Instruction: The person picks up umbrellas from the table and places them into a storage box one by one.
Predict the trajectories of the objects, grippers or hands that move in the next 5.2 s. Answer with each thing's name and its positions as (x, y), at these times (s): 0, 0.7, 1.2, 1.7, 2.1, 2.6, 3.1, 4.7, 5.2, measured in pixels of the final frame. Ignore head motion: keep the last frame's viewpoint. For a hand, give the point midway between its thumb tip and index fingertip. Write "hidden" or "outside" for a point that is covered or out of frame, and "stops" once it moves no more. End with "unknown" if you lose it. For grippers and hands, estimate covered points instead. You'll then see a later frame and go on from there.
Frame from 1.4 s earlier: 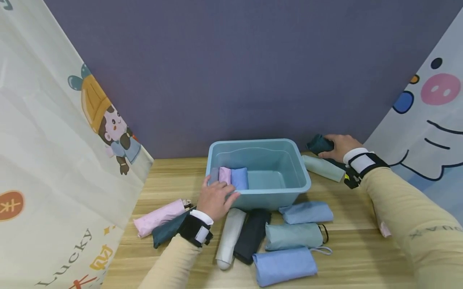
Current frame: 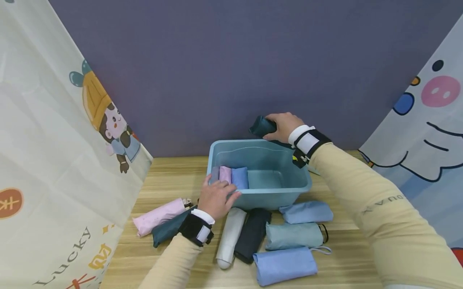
dark green folded umbrella: (267, 130) (257, 146) (257, 161) (256, 171) (257, 173) (254, 177) (253, 179) hidden (253, 182)
right hand: (267, 128) (254, 143) (254, 155) (257, 163) (258, 167) (253, 169) (253, 172) unknown

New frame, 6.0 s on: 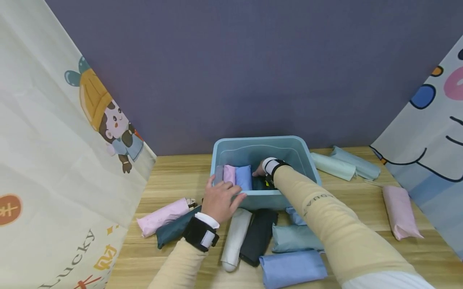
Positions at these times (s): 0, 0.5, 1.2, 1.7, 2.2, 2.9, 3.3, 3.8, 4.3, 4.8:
pale mint folded umbrella: (333, 166) (333, 166) (333, 166) (333, 166) (333, 166) (325, 165) (322, 162) (320, 162) (321, 167) (322, 173)
right hand: (261, 173) (257, 163) (292, 133) (326, 124) (331, 140) (324, 155) (324, 159) (325, 162) (324, 168) (324, 174)

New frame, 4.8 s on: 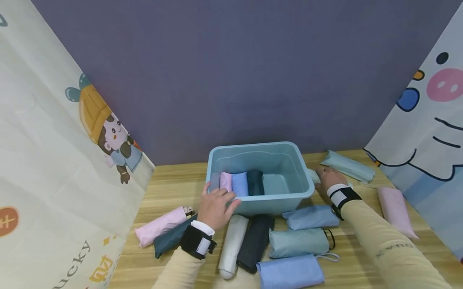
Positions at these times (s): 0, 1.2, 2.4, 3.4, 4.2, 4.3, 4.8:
pale mint folded umbrella: (315, 177) (314, 176) (319, 166) (318, 149) (278, 142) (270, 143) (250, 151)
right hand: (319, 178) (316, 178) (324, 168) (323, 151) (284, 141) (278, 143) (256, 152)

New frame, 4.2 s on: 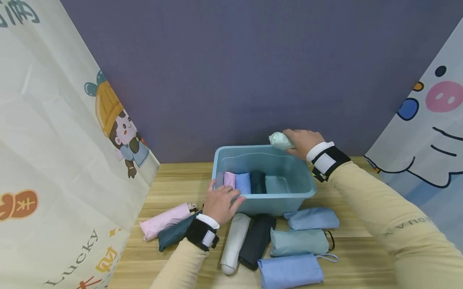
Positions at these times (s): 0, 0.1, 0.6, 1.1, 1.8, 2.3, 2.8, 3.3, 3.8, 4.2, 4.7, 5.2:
pale mint folded umbrella: (284, 142) (277, 143) (257, 150) (263, 163) (267, 175) (269, 179) stops
right hand: (288, 143) (282, 144) (261, 152) (260, 157) (266, 168) (270, 175) (272, 178) stops

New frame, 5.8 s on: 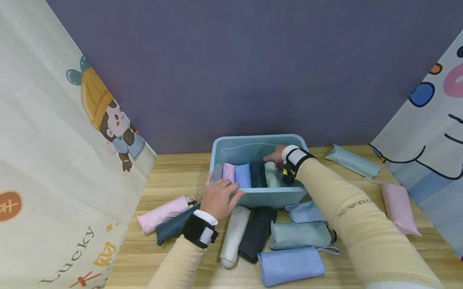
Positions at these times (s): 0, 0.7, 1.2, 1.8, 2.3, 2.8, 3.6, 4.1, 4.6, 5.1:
gray-teal folded umbrella: (354, 161) (354, 161) (354, 161) (354, 161) (351, 158) (352, 157) (352, 158) (348, 163) (340, 171) (335, 179)
right hand: (273, 157) (302, 125) (336, 124) (349, 145) (352, 157) (346, 158) (343, 160) (338, 165) (328, 173) (328, 181)

